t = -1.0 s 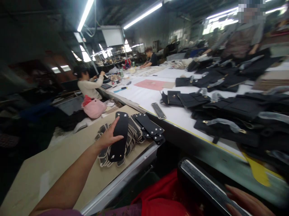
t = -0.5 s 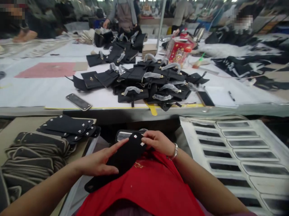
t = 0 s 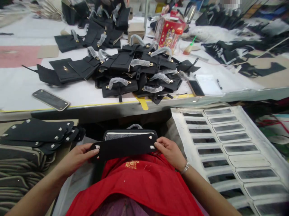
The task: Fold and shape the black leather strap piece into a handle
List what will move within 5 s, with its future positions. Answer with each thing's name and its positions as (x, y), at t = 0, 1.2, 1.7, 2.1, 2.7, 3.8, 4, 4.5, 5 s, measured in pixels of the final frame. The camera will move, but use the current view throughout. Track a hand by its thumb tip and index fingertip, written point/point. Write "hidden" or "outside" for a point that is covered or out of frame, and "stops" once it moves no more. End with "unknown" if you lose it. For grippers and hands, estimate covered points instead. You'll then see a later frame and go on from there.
black studded leather panel: (125, 146) (131, 138) (132, 138) (133, 137) (132, 137) (136, 137) (132, 138) stops
left hand: (100, 152)/(100, 155) (112, 136)/(107, 143) (112, 135)/(106, 142) (107, 134)/(104, 140) (106, 133)/(104, 138) (129, 136)/(128, 123) (153, 149)/(154, 128) (155, 148)/(156, 131) (155, 148)/(157, 129)
right hand: (155, 144)/(156, 146) (158, 138)/(160, 143) (157, 137)/(161, 144) (154, 136)/(159, 144) (153, 137)/(158, 143) (156, 137)/(160, 143) stops

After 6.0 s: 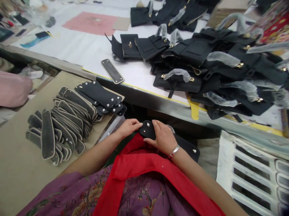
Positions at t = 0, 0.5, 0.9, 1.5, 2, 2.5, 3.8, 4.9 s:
black studded leather panel: (169, 141) (168, 140) (168, 139) (169, 141) (166, 140) (166, 140) (166, 142) (167, 146)
black handbag body with wrapped handle: (171, 133) (171, 133) (171, 133) (168, 134) (165, 134) (158, 147) stops
left hand: (143, 124)/(140, 129) (144, 126)/(140, 129) (144, 125)/(139, 128) (161, 149)/(169, 128) (160, 148)/(165, 130) (162, 142)/(166, 130) (147, 127)/(147, 119) (165, 132)/(164, 130)
right hand: (145, 139)/(151, 121) (144, 139)/(151, 122) (143, 138)/(150, 121) (169, 155)/(180, 132) (167, 153)/(175, 133) (170, 145)/(174, 134) (197, 156)/(198, 148) (180, 144)/(180, 141)

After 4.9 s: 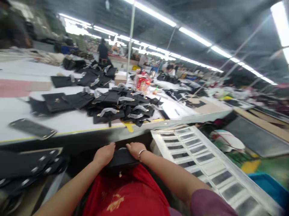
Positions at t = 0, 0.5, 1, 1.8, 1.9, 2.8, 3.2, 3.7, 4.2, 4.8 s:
black studded leather panel: (121, 157) (121, 154) (121, 150) (120, 154) (120, 154) (122, 150) (125, 146) (126, 139) (48, 153) outside
black handbag body with wrapped handle: (121, 168) (122, 147) (122, 156) (121, 163) (121, 163) (129, 161) (133, 155) (132, 149) (85, 155) (48, 178)
cream slotted frame insert: hidden hidden hidden hidden hidden hidden hidden (141, 157) (125, 157) (125, 157)
right hand: (127, 149)/(127, 147) (121, 148)/(124, 148) (126, 141)/(125, 143) (141, 149)/(139, 144) (141, 149)/(139, 144) (144, 153)/(140, 153) (141, 158)/(137, 155) (141, 158)/(136, 155) (104, 140)/(102, 135) (54, 150)/(62, 139)

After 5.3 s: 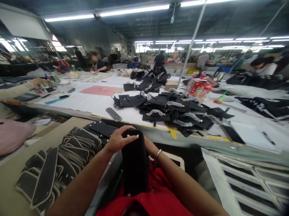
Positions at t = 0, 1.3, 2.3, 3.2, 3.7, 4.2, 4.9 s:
black studded leather panel: (134, 163) (140, 164) (140, 166) (138, 166) (139, 169) (138, 167) (140, 166)
black handbag body with wrapped handle: (141, 163) (145, 163) (144, 171) (134, 175) (135, 178) (132, 172) (134, 171)
left hand: (137, 136)/(136, 130) (140, 140)/(135, 138) (137, 162)/(137, 157) (137, 160)/(135, 166) (137, 168)/(136, 172) (138, 198)/(134, 204) (139, 188)/(133, 198)
right hand: (139, 136)/(136, 136) (148, 136)/(145, 138) (144, 135)/(142, 141) (139, 155)/(140, 160) (141, 163)/(138, 168) (143, 194)/(143, 197) (144, 186)/(144, 195)

